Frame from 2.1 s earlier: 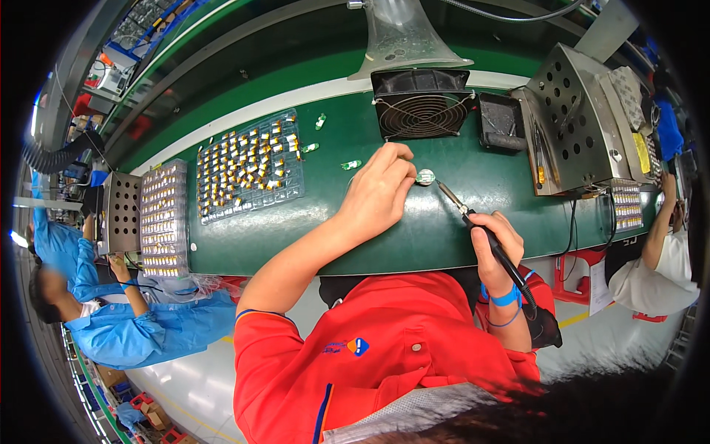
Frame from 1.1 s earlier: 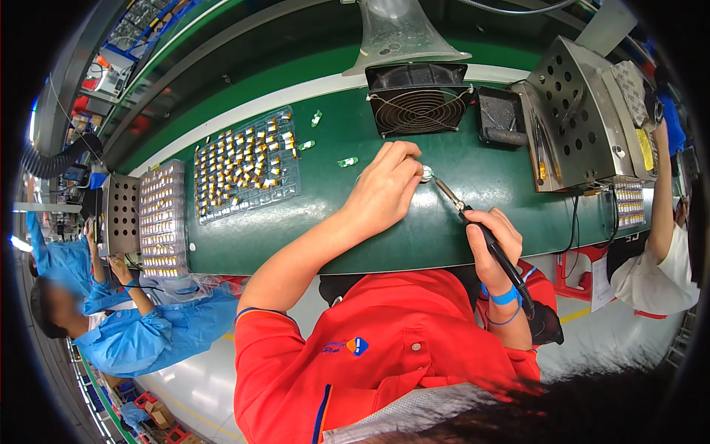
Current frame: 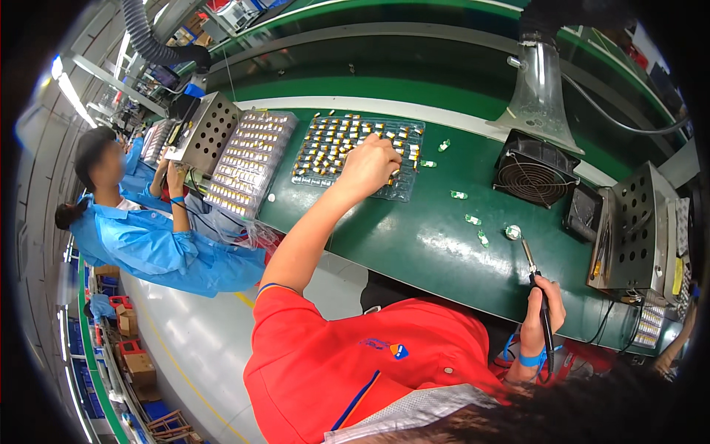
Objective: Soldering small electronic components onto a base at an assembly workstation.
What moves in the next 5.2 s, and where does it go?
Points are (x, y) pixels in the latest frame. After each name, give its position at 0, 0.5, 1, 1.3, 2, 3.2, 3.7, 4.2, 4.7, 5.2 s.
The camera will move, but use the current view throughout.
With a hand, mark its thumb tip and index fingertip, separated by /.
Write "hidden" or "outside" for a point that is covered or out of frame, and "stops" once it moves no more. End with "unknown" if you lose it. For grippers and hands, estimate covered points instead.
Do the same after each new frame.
black-handled soldering iron: (538, 286) (528, 261) (529, 281) (546, 287) (539, 291) (542, 275) (539, 291) stops
thin solder wire: (494, 221) (486, 223) (502, 211) (510, 204) (510, 202) hidden (506, 202) stops
tiny silver and yellow battery: hidden (487, 247) (500, 280) (512, 231) (512, 231) (517, 270) (512, 230) stops
left hand: (396, 165)/(396, 162) (483, 243)/(487, 240) (496, 275)/(499, 274) (509, 233)/(509, 227) (508, 230)/(510, 225) (514, 265)/(515, 261) (509, 231)/(507, 226) stops
right hand: (536, 289)/(537, 281) (500, 278)/(514, 265) (508, 282)/(522, 269) (535, 287)/(545, 271) (536, 292)/(540, 280) (516, 280)/(535, 267) (533, 291)/(541, 278) stops

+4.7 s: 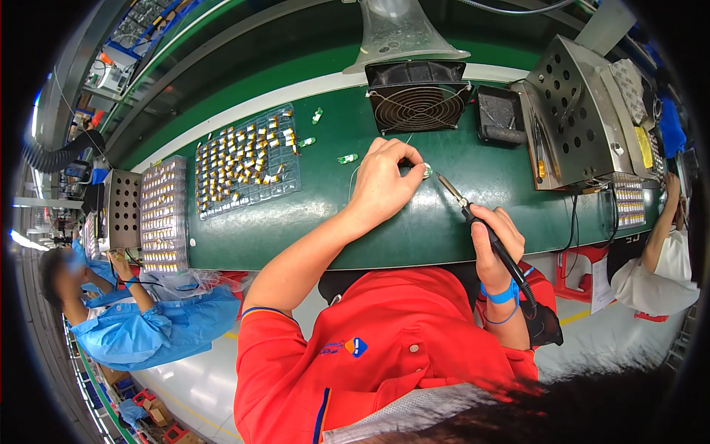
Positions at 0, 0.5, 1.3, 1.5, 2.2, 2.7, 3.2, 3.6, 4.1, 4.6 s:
black-handled soldering iron: (477, 220) (475, 219) (473, 219) (476, 218) (496, 199) (480, 173) hidden hidden hidden (512, 184)
small green circuit board: (427, 170) (427, 170) (427, 170) (427, 170) (309, 85) hidden hidden hidden hidden hidden
small green circuit board: hidden hidden hidden hidden hidden hidden (290, 79) (281, 198) (308, 248) (362, 241)
left hand: (419, 168)/(416, 166) (418, 170)/(415, 165) (419, 168)/(415, 165) (420, 169)/(416, 165) (313, 84)/(312, 76) (329, 43)/(329, 41) (305, 101)/(303, 101) (296, 219)/(293, 213) (314, 257)/(308, 255) (352, 249)/(351, 245)
right hand: (474, 221)/(475, 207) (472, 221)/(473, 206) (469, 221)/(471, 206) (471, 221)/(473, 206) (491, 203)/(493, 185) (492, 199)/(489, 182) (487, 189)/(485, 171) (457, 217)/(456, 203) (480, 192)/(482, 181) (507, 184)/(502, 164)

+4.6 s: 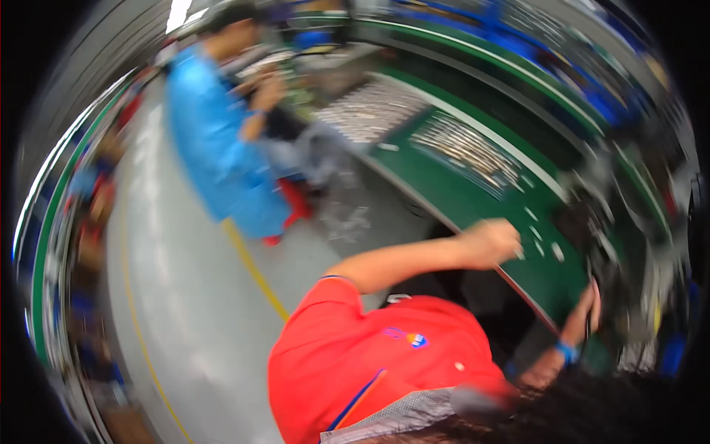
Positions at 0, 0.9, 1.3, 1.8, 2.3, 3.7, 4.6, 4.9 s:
black-handled soldering iron: (591, 294) (611, 306) (623, 291) (592, 309) (566, 302) (567, 306) (571, 284) (565, 285)
small green circuit board: (519, 255) (557, 256) stops
tiny silver and yellow battery: hidden hidden hidden hidden hidden (491, 183) (555, 271) (548, 282)
left hand: (510, 255)/(511, 253) (544, 256)/(555, 258) (544, 251)/(560, 252) (551, 242)/(558, 240) (547, 253)/(553, 251) (488, 181)/(493, 176) (550, 269)/(553, 267) (543, 277)/(547, 277)
right hand: (591, 291)/(592, 281) (610, 303)/(612, 295) (626, 290)/(624, 282) (590, 305)/(596, 297) (562, 301)/(567, 295) (567, 306)/(569, 296) (553, 279)/(569, 271) (548, 286)/(563, 276)

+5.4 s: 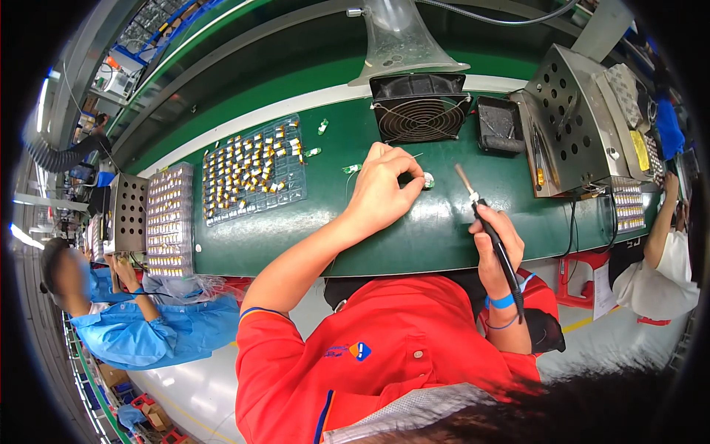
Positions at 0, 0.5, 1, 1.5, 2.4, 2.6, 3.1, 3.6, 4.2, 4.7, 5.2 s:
black-handled soldering iron: (485, 220) (479, 232) stops
right hand: (477, 228)/(481, 207) (475, 232)/(472, 221) stops

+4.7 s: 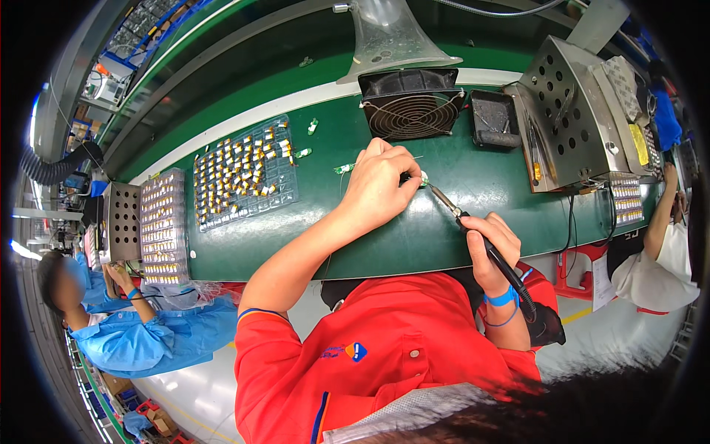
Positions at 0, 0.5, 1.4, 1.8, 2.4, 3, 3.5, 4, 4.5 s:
black-handled soldering iron: (473, 230) (474, 231) (485, 227) (504, 204) (474, 219) (477, 212) (477, 218) (468, 225) (467, 225)
thin solder wire: (416, 157) (418, 156) (419, 160) (382, 154) (399, 157) (414, 160) (406, 158) hidden hidden
small green circuit board: (423, 179) (423, 179) (423, 180) (387, 180) hidden hidden hidden hidden hidden
small green circuit board: (312, 127) (312, 127) (312, 127) (312, 127) (324, 121) (420, 178) stops
tiny silver and yellow battery: (419, 180) hidden hidden (383, 178) hidden hidden hidden hidden hidden
left hand: (416, 183)/(413, 178) (417, 181)/(414, 177) (416, 183)/(415, 179) (377, 169)/(376, 165) (319, 131)/(323, 119) (419, 178)/(414, 175) (396, 185)/(411, 169) (399, 182)/(399, 174) (402, 183)/(402, 175)
right hand: (470, 229)/(467, 218) (470, 230)/(467, 219) (481, 224)/(481, 211) (499, 201)/(497, 183) (467, 223)/(468, 208) (469, 219)/(469, 203) (469, 223)/(468, 208) (465, 228)/(462, 216) (461, 227)/(460, 215)

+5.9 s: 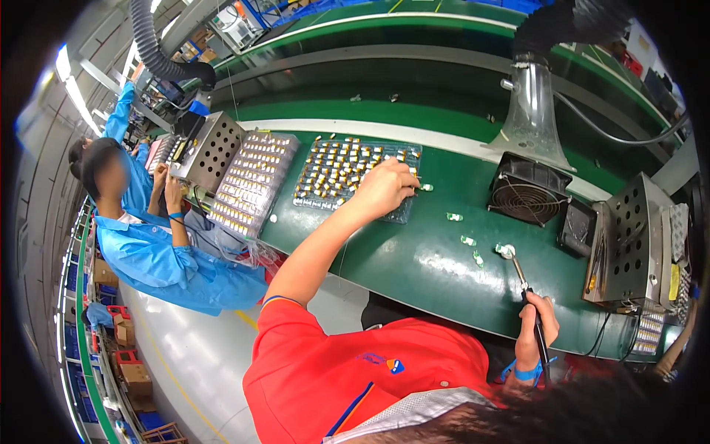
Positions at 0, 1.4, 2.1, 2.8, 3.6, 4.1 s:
black-handled soldering iron: (531, 306) (537, 283) (539, 290) (539, 284) (539, 311) (528, 307)
thin solder wire: (343, 255) hidden (498, 230) (499, 222) stops
tiny silver and yellow battery: (417, 188) hidden (504, 256) (502, 248) stops
left hand: (411, 192)/(415, 185) (503, 300)/(504, 294) (499, 260)/(502, 257) (497, 253)/(500, 247) (501, 247)/(501, 243) (500, 246)/(500, 242)
right hand: (531, 305)/(530, 294) (512, 301)/(529, 284) (511, 296)/(532, 279) (521, 288)/(533, 274) (533, 310)/(535, 300) (522, 308)/(524, 297)

